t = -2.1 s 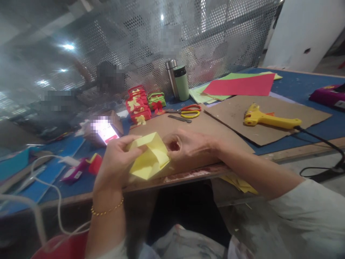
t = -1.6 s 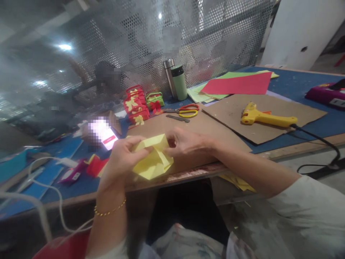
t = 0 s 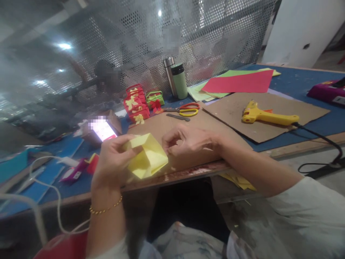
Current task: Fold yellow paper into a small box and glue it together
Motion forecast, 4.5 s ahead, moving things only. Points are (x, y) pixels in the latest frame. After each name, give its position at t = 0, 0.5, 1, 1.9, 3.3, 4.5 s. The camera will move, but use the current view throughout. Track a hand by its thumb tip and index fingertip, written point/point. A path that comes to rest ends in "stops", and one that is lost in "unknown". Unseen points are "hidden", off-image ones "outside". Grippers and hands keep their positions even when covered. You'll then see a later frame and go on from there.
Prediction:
yellow folded paper box: (148, 156) (149, 158) (149, 157) (151, 157) (147, 159) (144, 162)
left hand: (145, 146)/(143, 141) (146, 149)/(142, 142) (144, 148)/(143, 142) (148, 149)/(146, 143) (141, 149)/(145, 134) (133, 151)/(146, 134)
right hand: (172, 154)/(172, 158) (165, 155)/(171, 159) (164, 156)/(170, 159) (165, 152)/(173, 157) (158, 151)/(166, 156) (165, 157)/(157, 160)

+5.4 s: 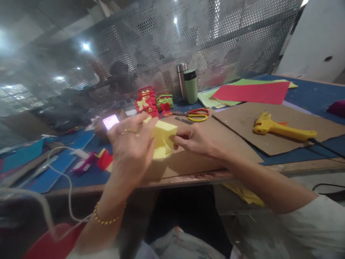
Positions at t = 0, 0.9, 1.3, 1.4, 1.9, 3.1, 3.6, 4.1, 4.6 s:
yellow folded paper box: (162, 138) (165, 128) (166, 128) (166, 128) (167, 128) (167, 129) (168, 129) (169, 130) (169, 132)
left hand: (153, 140)/(162, 124) (161, 138)/(158, 146) (161, 138)/(161, 143) (162, 137)/(162, 143) (162, 138)/(162, 144) (164, 138)/(164, 145) (164, 139)/(163, 147) stops
right hand: (172, 140)/(177, 150) (166, 140)/(169, 146) (168, 146)/(172, 152) (169, 147)/(172, 152) (171, 147)/(174, 152) (169, 149)/(174, 152) (171, 144)/(174, 147) (171, 144)/(173, 146) (171, 144)/(177, 150)

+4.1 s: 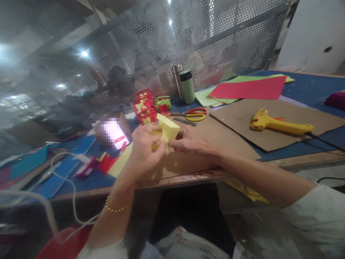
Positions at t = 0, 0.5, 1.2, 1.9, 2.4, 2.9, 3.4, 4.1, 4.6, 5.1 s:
yellow folded paper box: (166, 131) (166, 133) (166, 135) (164, 136) (155, 154) (157, 166) (145, 149) (152, 152) (153, 156) (152, 157)
left hand: (163, 141)/(162, 149) (164, 141)/(161, 148) (163, 144)/(161, 153) (158, 135)/(163, 142) (156, 152)/(165, 131) unknown
right hand: (169, 145)/(171, 147) (168, 145)/(174, 150) (169, 147)/(175, 155) (170, 147)/(175, 153) (172, 158)/(180, 162) (174, 163)/(179, 166) (162, 142)/(169, 150) (161, 141)/(168, 149) (161, 142)/(169, 150) (164, 142)/(170, 150)

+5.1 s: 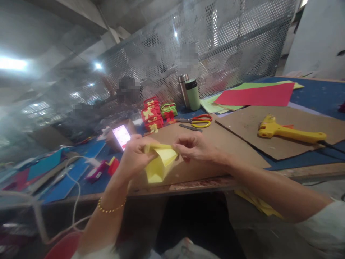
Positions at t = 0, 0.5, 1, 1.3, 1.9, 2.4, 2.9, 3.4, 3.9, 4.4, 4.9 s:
yellow folded paper box: (160, 163) (163, 158) (164, 144) (155, 134) (159, 132) (162, 138) (161, 143) (165, 151) (161, 151) stops
left hand: (159, 149)/(160, 151) (168, 149)/(166, 151) (160, 134)/(160, 123) (140, 139)/(146, 145) (148, 133)/(145, 144) (151, 143)/(149, 150) (151, 145)/(147, 152) (158, 147)/(159, 153) (158, 148)/(158, 154) (158, 148)/(157, 155) (158, 151)/(160, 156)
right hand: (171, 148)/(177, 156) (167, 150)/(164, 142) (167, 137)/(164, 134) (158, 129)/(162, 129) (162, 128)/(167, 127) (164, 130)/(169, 130) (162, 136)/(168, 134) (167, 138)/(166, 133) (164, 145)/(162, 149) (164, 148)/(163, 151) (164, 149)/(163, 152)

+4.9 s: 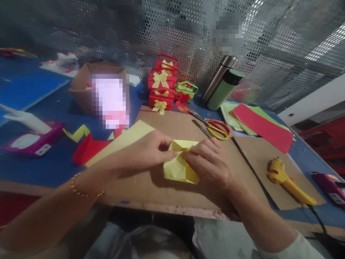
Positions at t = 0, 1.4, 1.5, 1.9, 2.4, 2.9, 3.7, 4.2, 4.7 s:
yellow folded paper box: (181, 162) (183, 161) (183, 162) (180, 164) (179, 163) (178, 164) (184, 161) (184, 156) (183, 160)
left hand: (176, 156)/(175, 163) (166, 169)/(167, 173) (167, 170)/(168, 174) (167, 173)/(168, 179) (166, 169)/(166, 175) (175, 163)/(167, 175) (184, 160)/(180, 165) (174, 153)/(165, 159) (179, 154)/(164, 159)
right hand: (187, 159)/(181, 159) (183, 166)/(174, 168) (184, 165)/(175, 168) (182, 168)/(180, 173) (182, 159)/(181, 167) (181, 158)/(181, 167) (186, 152)/(184, 159) (186, 148)/(185, 153) (183, 149)/(184, 153)

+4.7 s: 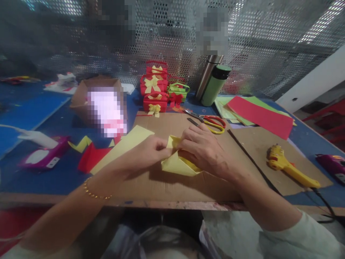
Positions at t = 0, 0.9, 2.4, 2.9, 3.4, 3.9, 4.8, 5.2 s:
yellow folded paper box: (178, 158) (182, 158) (177, 134) (183, 131) (182, 133) (181, 133) (175, 141) (171, 136)
left hand: (174, 153)/(161, 159) (183, 170)/(183, 157) (174, 143)/(173, 130) (177, 145)/(171, 141) (171, 141)/(162, 147) unknown
right hand: (177, 148)/(179, 151) (173, 148)/(174, 141) (185, 136)/(181, 132) (190, 134)/(187, 126) (187, 136)/(187, 129) (186, 136)/(185, 130) (179, 141)/(179, 137) (182, 138)/(177, 132)

